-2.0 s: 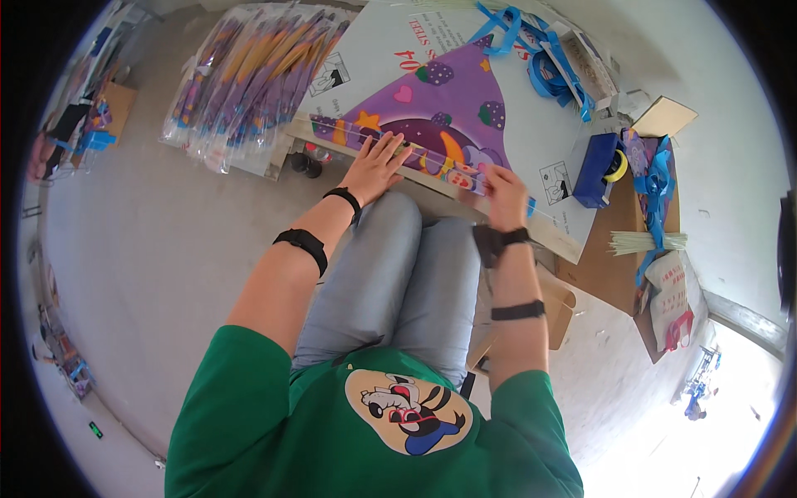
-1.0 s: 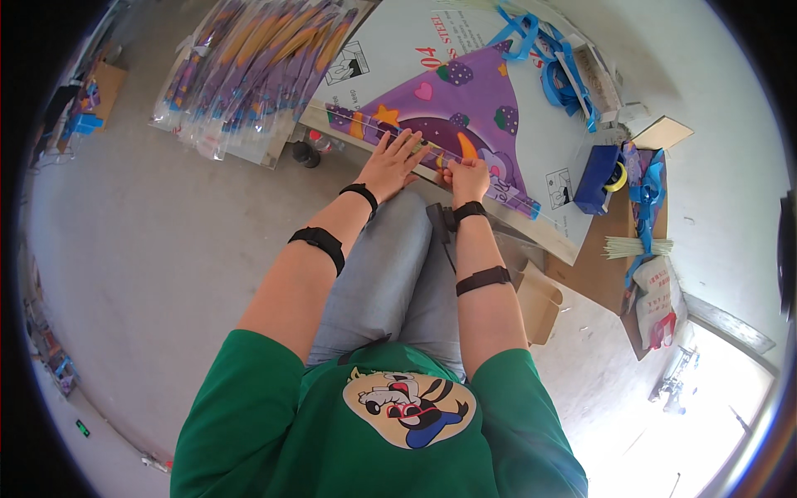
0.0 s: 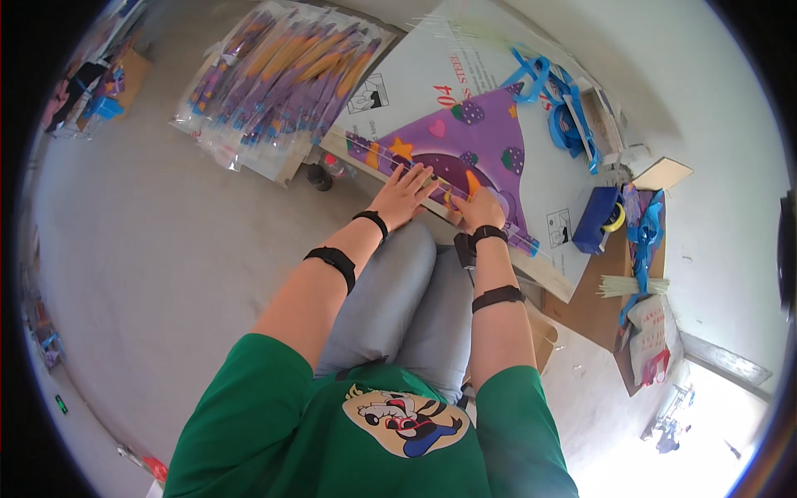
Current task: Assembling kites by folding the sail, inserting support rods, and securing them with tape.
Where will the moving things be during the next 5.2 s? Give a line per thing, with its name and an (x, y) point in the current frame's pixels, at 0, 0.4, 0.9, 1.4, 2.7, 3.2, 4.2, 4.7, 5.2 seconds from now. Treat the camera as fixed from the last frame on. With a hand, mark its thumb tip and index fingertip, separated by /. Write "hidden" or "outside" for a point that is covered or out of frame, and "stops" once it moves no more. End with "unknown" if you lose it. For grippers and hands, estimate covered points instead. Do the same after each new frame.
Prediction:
purple patterned kite: (456, 158) (455, 157) (455, 157) (456, 163) (456, 178) (456, 176) (455, 169) (452, 173) (451, 179)
left hand: (421, 207)/(436, 181) (439, 181)/(445, 157) (437, 182)/(439, 156) (436, 185)/(439, 159) (435, 179)/(444, 153) (437, 180)/(446, 153) (440, 179)/(443, 154) (436, 179)/(439, 162) (431, 179)/(442, 157)
right hand: (451, 201)/(472, 193) (449, 202)/(469, 188) (444, 203)/(466, 193) (487, 115)/(485, 103) (494, 188)/(489, 181) (501, 128)/(496, 126) (490, 109)/(487, 108) (492, 173)/(487, 168) (480, 195)/(478, 186)

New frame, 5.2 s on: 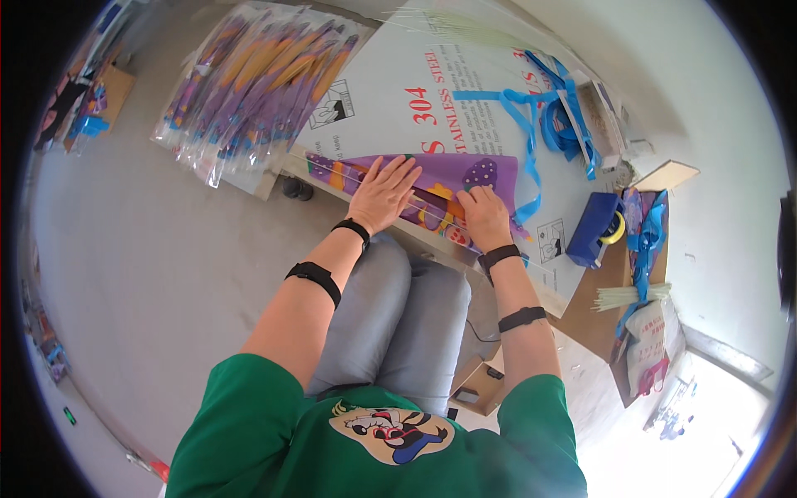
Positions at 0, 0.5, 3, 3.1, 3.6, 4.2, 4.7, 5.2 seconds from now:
left hand: (410, 193)/(421, 168) (406, 193)/(413, 174) (431, 207)/(439, 172) (436, 209)/(443, 170) (425, 201)/(436, 178) (414, 189)/(430, 165) (411, 188)/(436, 171) (398, 181)/(422, 171)
right hand: (465, 209)/(463, 199) (467, 231)/(465, 216) (438, 176)/(442, 169) (443, 178)/(444, 169) (423, 182)/(424, 169) (477, 191)/(476, 185) (475, 199)/(473, 195) (476, 197)/(473, 194)

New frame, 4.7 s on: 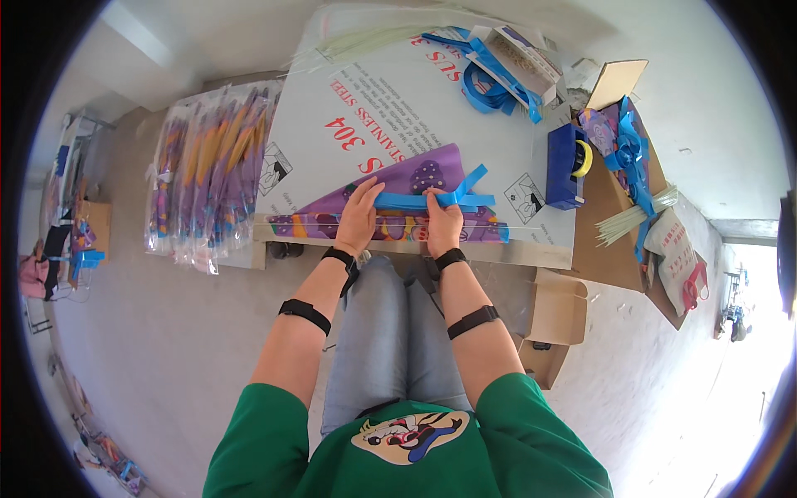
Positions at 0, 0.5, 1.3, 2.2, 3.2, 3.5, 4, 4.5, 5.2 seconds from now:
purple patterned kite: (401, 202) (392, 201) (397, 201) (398, 205) (397, 201) (395, 197) (389, 194) (383, 194) (393, 195)
left hand: (370, 209)/(384, 185) (356, 209)/(371, 191) (362, 209)/(372, 185) (375, 226)/(380, 198) (363, 231)/(379, 205) (362, 216)/(373, 198) (345, 200)/(355, 186) (384, 229)/(393, 200) (373, 209)/(379, 191)
right hand: (432, 194)/(428, 191) (432, 191)/(429, 190) (440, 186)/(434, 185) (443, 223)/(445, 194) (461, 232)/(451, 212) (470, 218)/(466, 210) (468, 201)/(468, 191) (462, 204)/(464, 193) (466, 209)/(459, 194)

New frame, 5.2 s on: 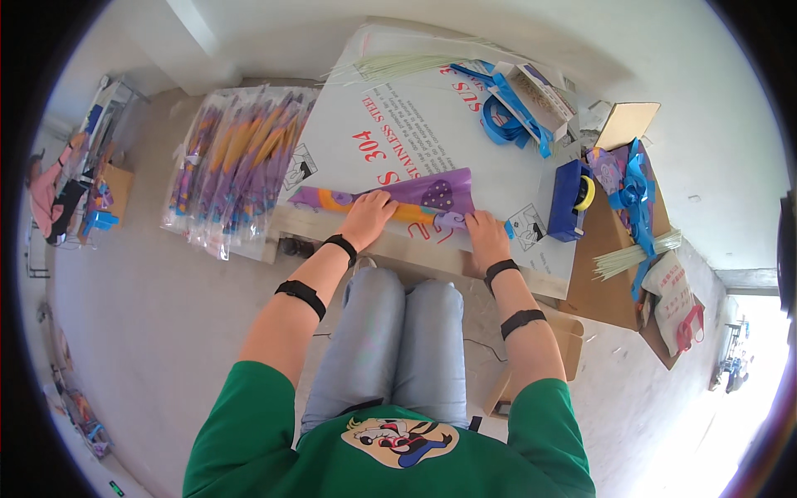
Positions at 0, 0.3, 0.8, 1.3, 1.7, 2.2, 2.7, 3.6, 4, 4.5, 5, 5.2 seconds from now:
purple patterned kite: (407, 208) (404, 219) (411, 215) (408, 213) (403, 213) (400, 214) (401, 214) (432, 159) (422, 161) (422, 159) (438, 160) (462, 167)
clear plastic sleeve: hidden hidden hidden hidden hidden hidden hidden hidden hidden (455, 54) (442, 59) (435, 101)
left hand: (387, 219)/(395, 203) (374, 217)/(365, 212) (380, 208)/(365, 194) (416, 236)/(424, 209) (418, 235)/(424, 204) (417, 237)/(424, 211) (418, 235)/(426, 209) (374, 74)/(369, 44) (378, 67)/(374, 62) (375, 64)/(377, 63) (372, 99)/(372, 98) (390, 183)/(385, 184)
right hand: (473, 231)/(469, 216) (480, 240)/(480, 238) (482, 238)/(496, 224) (461, 209)/(473, 191) (457, 215)/(456, 211) (453, 223)/(456, 214) (447, 238)/(447, 227) (419, 198)/(420, 190) (411, 197)/(411, 191) (412, 197)/(411, 190) (428, 191)/(427, 185) (457, 193)/(456, 186)

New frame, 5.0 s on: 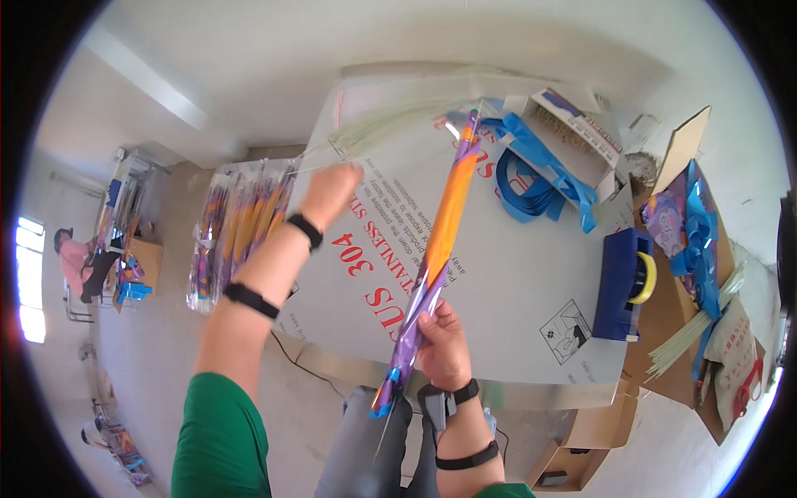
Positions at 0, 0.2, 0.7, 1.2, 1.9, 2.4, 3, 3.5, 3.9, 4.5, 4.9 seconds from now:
purple patterned kite: (433, 268) (462, 282) (519, 443) (486, 485) (492, 475) (491, 479) (491, 478) (490, 480) (489, 470) (491, 461) (489, 451)
clear plastic sleeve: (430, 110) (428, 172) (466, 247) (471, 260) (475, 261) (476, 255) (474, 256) (472, 251) (463, 251) (473, 251) (469, 303)
left hand: (351, 183)/(352, 182) (387, 289)/(381, 291) (442, 357)/(449, 341) (456, 360)/(455, 356) (458, 358)/(460, 353) (461, 354)/(462, 348) (462, 355)/(463, 350) (457, 343)/(456, 341) (450, 342)/(437, 332) (465, 352)/(462, 339) (465, 404)/(470, 391)
right hand: (422, 314)/(421, 303) (457, 319)/(455, 310) (516, 493)/(517, 478) outside outside outside outside outside outside outside/(494, 491) (492, 488)/(493, 481)

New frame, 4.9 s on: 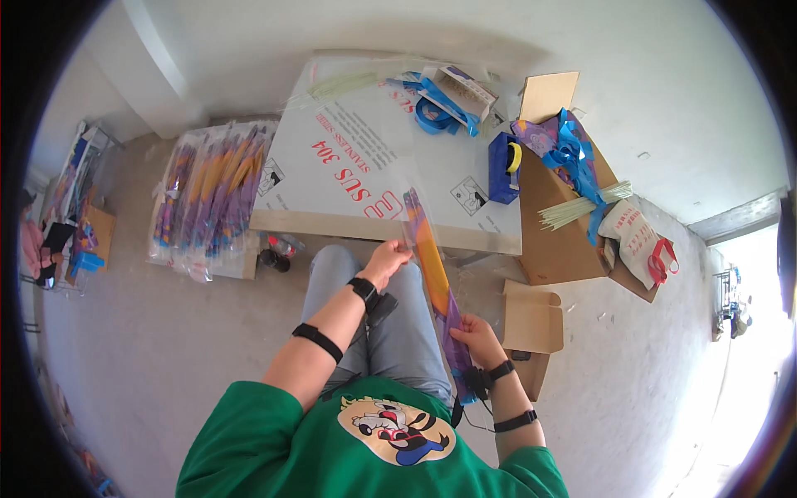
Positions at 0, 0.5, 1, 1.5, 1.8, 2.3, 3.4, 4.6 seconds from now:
purple patterned kite: (438, 293) (406, 267) (391, 251) (384, 200) (386, 168) (366, 206) (356, 196) (361, 207)
clear plastic sleeve: (405, 174) (385, 205) (372, 191) (376, 171) (381, 145) (364, 202) (361, 206) (366, 223)
left hand: (411, 253)/(413, 247) (398, 310)/(401, 298) (407, 257)/(407, 248) (409, 253)/(407, 241) (416, 262)/(413, 247) (407, 279)/(407, 269) (400, 288)/(402, 286) (394, 321)/(395, 324)
right hand: (450, 331)/(449, 326) (415, 296)/(425, 292) (403, 292)/(429, 272) (414, 300)/(429, 278) (412, 293)/(427, 274) (410, 306)/(421, 288) (418, 307)/(429, 289) (402, 333)/(400, 330)

